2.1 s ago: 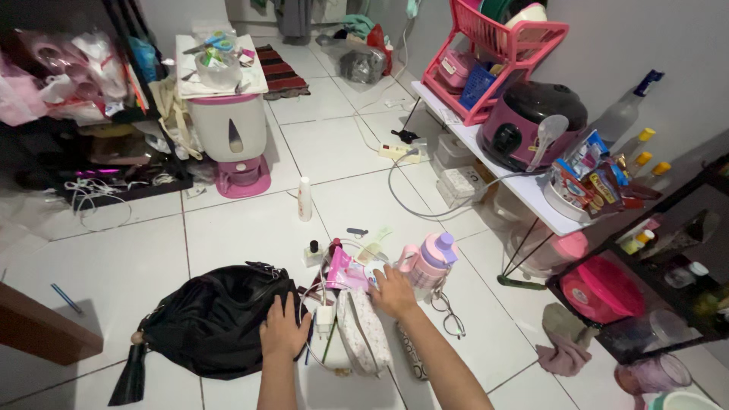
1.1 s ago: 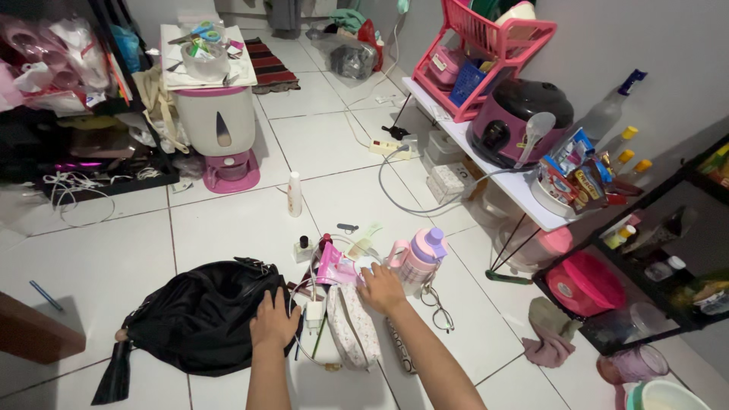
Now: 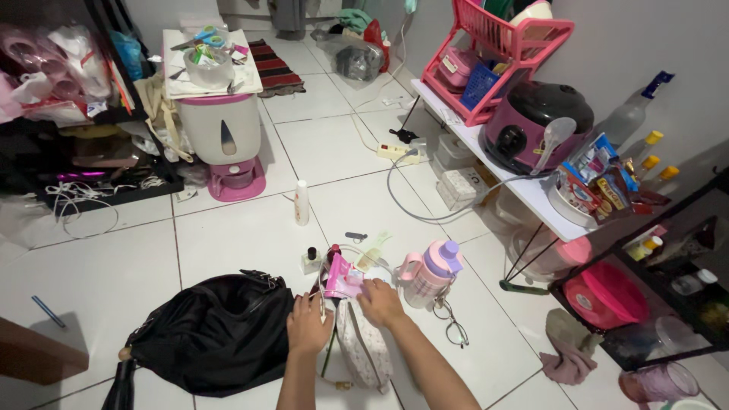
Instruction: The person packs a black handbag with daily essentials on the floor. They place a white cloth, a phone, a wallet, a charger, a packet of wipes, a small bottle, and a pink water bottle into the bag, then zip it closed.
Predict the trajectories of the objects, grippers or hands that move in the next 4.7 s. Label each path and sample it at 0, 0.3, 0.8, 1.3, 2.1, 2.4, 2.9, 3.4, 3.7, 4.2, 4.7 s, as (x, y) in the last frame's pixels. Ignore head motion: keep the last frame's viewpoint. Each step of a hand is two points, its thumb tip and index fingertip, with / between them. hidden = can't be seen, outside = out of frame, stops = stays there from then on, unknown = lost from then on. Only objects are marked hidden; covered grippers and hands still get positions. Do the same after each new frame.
white patterned pouch: (363, 345) (363, 345) (363, 345) (363, 345) (363, 345) (363, 345) (361, 367) (356, 366) (340, 330) (320, 306) (305, 312)
white charger with cable: (322, 310) (327, 306) (329, 310) (316, 303) (275, 336) (256, 329) (259, 324) stops
pink packet of wipes: (347, 280) (347, 280) (347, 280) (347, 282) (358, 281) (365, 283) stops
left hand: (330, 313)/(317, 293) (331, 314)/(323, 292) (334, 322)/(324, 310) (310, 284)/(310, 282) (246, 325)/(232, 315) (298, 310)/(294, 306) (355, 355)/(344, 354) (350, 354)/(342, 351) (328, 332)/(322, 328) (317, 315)/(300, 296) (279, 317)/(269, 302)
right hand: (358, 296)/(365, 280) (365, 295)/(369, 294) (378, 311)/(382, 311) (361, 298)/(364, 281) (344, 299)/(346, 297) (322, 321)/(328, 311) (332, 313)/(328, 309) (329, 314)/(332, 310) (337, 277)/(343, 275) (334, 315)/(341, 306) (345, 291)/(351, 285)

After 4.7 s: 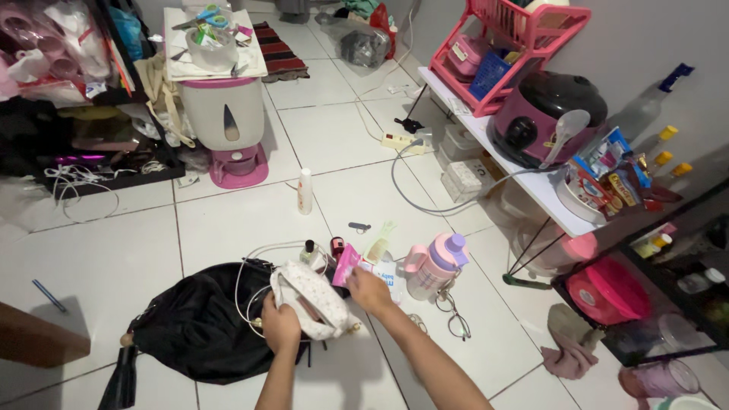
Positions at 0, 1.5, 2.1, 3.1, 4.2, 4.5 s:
white patterned pouch: (310, 300) (308, 296) (312, 298) (346, 299) (317, 298) (307, 295)
pink packet of wipes: (367, 272) (372, 251) stops
black wallet: hidden (338, 275) (338, 275) hidden (340, 275) (361, 286)
left hand: (282, 304)/(272, 289) (284, 303)/(273, 286) (288, 308)/(277, 290) (319, 281)/(318, 282) (295, 300)/(289, 288) (280, 298)/(284, 288)
right hand: (348, 279)/(354, 273) (351, 295)/(340, 274) (341, 294)/(338, 277) (348, 255)/(346, 262) (350, 266)/(355, 255) (332, 278)/(333, 268)

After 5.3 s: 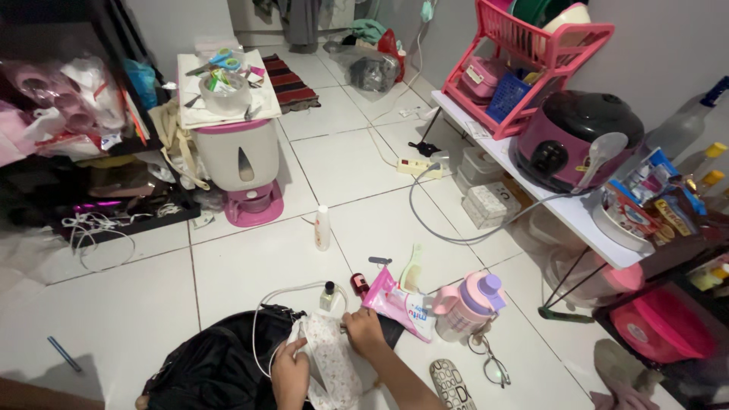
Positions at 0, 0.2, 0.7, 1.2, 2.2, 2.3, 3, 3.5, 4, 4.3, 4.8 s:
white patterned pouch: (330, 362) (331, 363) (365, 365) (370, 367) (355, 355) (353, 357) (365, 365) (370, 389) (347, 341) (347, 355) (339, 360)
small red bottle with pink cap: (360, 285) (360, 285) (360, 285) (360, 285) (359, 283) (357, 284) (358, 309) (342, 324) (328, 338) (324, 343) (314, 346)
dark red lip tint tube: (344, 327) (349, 323) (363, 334) hidden hidden hidden hidden hidden hidden hidden hidden
left hand: (300, 354)/(303, 341) (301, 356)/(304, 340) (342, 351)/(334, 330) (349, 356)/(340, 333) (334, 352)/(327, 333) (334, 353)/(328, 332) (346, 363)/(332, 337) (355, 363)/(345, 338) (322, 347)/(322, 333) (316, 349)/(314, 337) (304, 352)/(305, 338)
right hand: (347, 325)/(347, 319) (352, 327)/(357, 321) (359, 314)/(372, 311) (378, 298)/(383, 297) (357, 307)/(355, 299) (358, 310)/(354, 298) (361, 294)/(364, 292) (351, 347)/(352, 343) (393, 304)/(393, 297) (382, 340)/(376, 336) (337, 389)/(355, 371)

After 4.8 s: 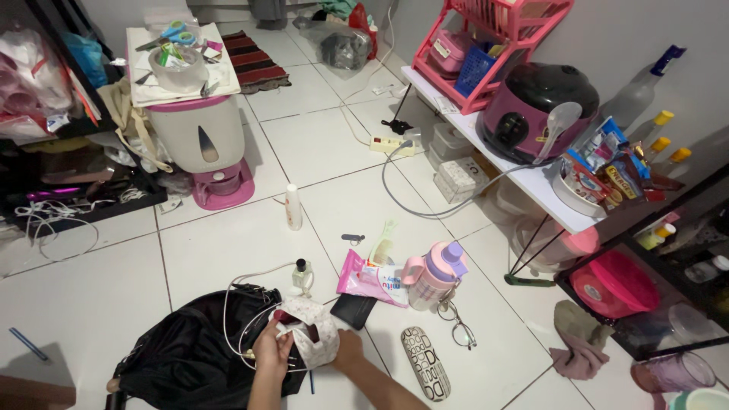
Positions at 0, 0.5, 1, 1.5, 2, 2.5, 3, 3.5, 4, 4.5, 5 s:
white patterned pouch: (311, 330) (308, 333) (308, 329) (317, 316) (334, 341) (343, 354) (343, 354) (339, 349) (334, 342) (334, 347) (331, 336)
small red bottle with pink cap: (287, 319) (285, 318) (288, 317) (296, 308) (315, 324) (315, 325) (316, 326) (317, 327) (318, 329) (318, 329) (317, 320)
green makeup brush: hidden hidden hidden (359, 314) (350, 251) (306, 295) (330, 312) (333, 333) (354, 358) (342, 356) (333, 348)
blue cosmetic pencil: (312, 382) (327, 365) (343, 349) (358, 332) (365, 286) (341, 325) (339, 319) (340, 334) (342, 347) (343, 360) hidden
left hand: (278, 326)/(279, 313) (277, 327)/(281, 313) (279, 335)/(282, 314) (285, 337)/(287, 313) (303, 332)/(301, 317) (292, 286)/(302, 283) (317, 296)/(323, 303) (313, 352)/(309, 319) (324, 345)/(316, 344) (321, 345)/(312, 329) (320, 339)/(313, 324)
right hand: (312, 358)/(329, 340) (309, 358)/(324, 344) (315, 350)/(330, 344) (352, 305)/(360, 313) (371, 265)/(369, 273) (331, 310)/(337, 308) (330, 303)/(328, 314) (338, 339)/(340, 347) (326, 339)/(327, 350) (323, 328)/(319, 329) (342, 343)/(332, 324)

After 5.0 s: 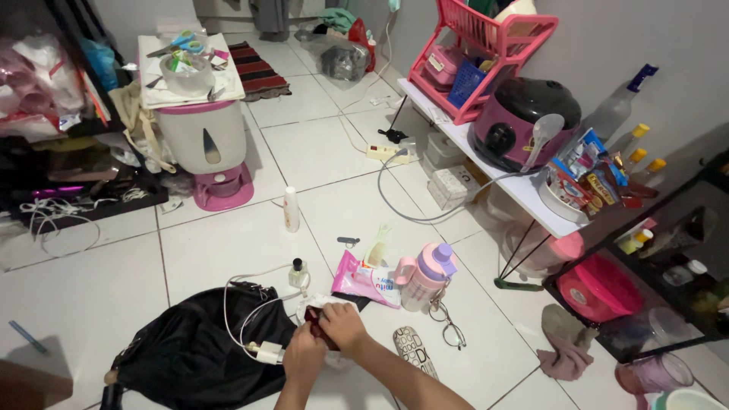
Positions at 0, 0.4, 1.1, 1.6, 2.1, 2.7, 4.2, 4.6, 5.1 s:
white patterned pouch: (327, 333) (319, 335) (320, 334) (319, 334) (324, 335) (333, 347) (326, 333) (327, 338) (328, 329)
black wallet: (352, 301) (352, 301) (349, 296) (342, 297) (345, 267) (318, 300) (318, 323) (322, 329) (329, 325)
left hand: (316, 336)/(309, 322) (297, 343)/(294, 326) (298, 342)/(298, 323) (309, 349)/(298, 321) (313, 340)/(301, 319) (298, 297)/(305, 293) (316, 340)/(308, 325) (315, 342)/(302, 319) (321, 337)/(306, 315)
right hand: (337, 341)/(328, 323) (364, 307)/(372, 317) (345, 300)/(385, 285) (343, 297)/(364, 296) (359, 252)/(361, 257) (317, 287)/(318, 278) (328, 331)/(330, 315) (337, 338)/(339, 320) (352, 318)/(349, 304)

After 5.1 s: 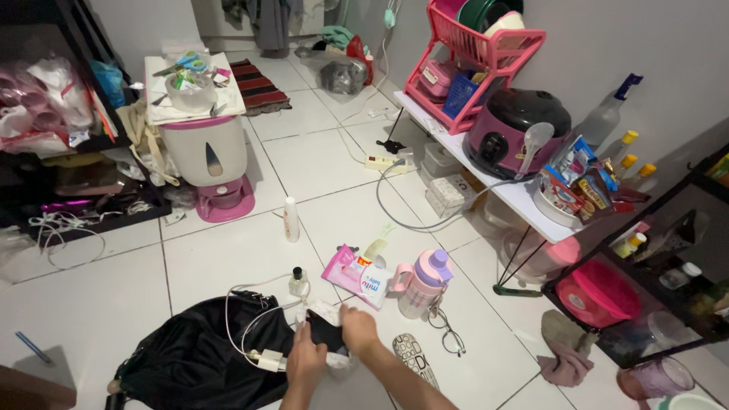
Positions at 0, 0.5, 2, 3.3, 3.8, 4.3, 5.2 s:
white patterned pouch: (326, 336) (325, 336) (330, 341) (323, 329) (327, 329) (340, 331) (329, 323)
pink packet of wipes: (358, 276) (358, 276) (358, 276) (358, 276) (347, 266) (341, 290) (341, 290)
black wallet: (326, 331) (315, 326) (325, 337) (331, 328) (335, 331) (345, 331) (336, 326)
clear perfume bottle with black cap: (297, 282) (297, 282) (321, 308) (310, 321) (310, 321) (311, 319) (311, 315)
left hand: (319, 344)/(304, 323) (317, 342)/(306, 319) (308, 341)/(296, 318) (310, 336)/(297, 316) (311, 334)/(296, 312) (336, 311)/(322, 280) (307, 313)/(299, 294)
right hand: (349, 325)/(346, 312) (328, 326)/(326, 319) (324, 294)/(330, 292) (343, 306)/(347, 299) (350, 295)/(359, 274) (359, 273)/(365, 259) (354, 280)/(358, 262)

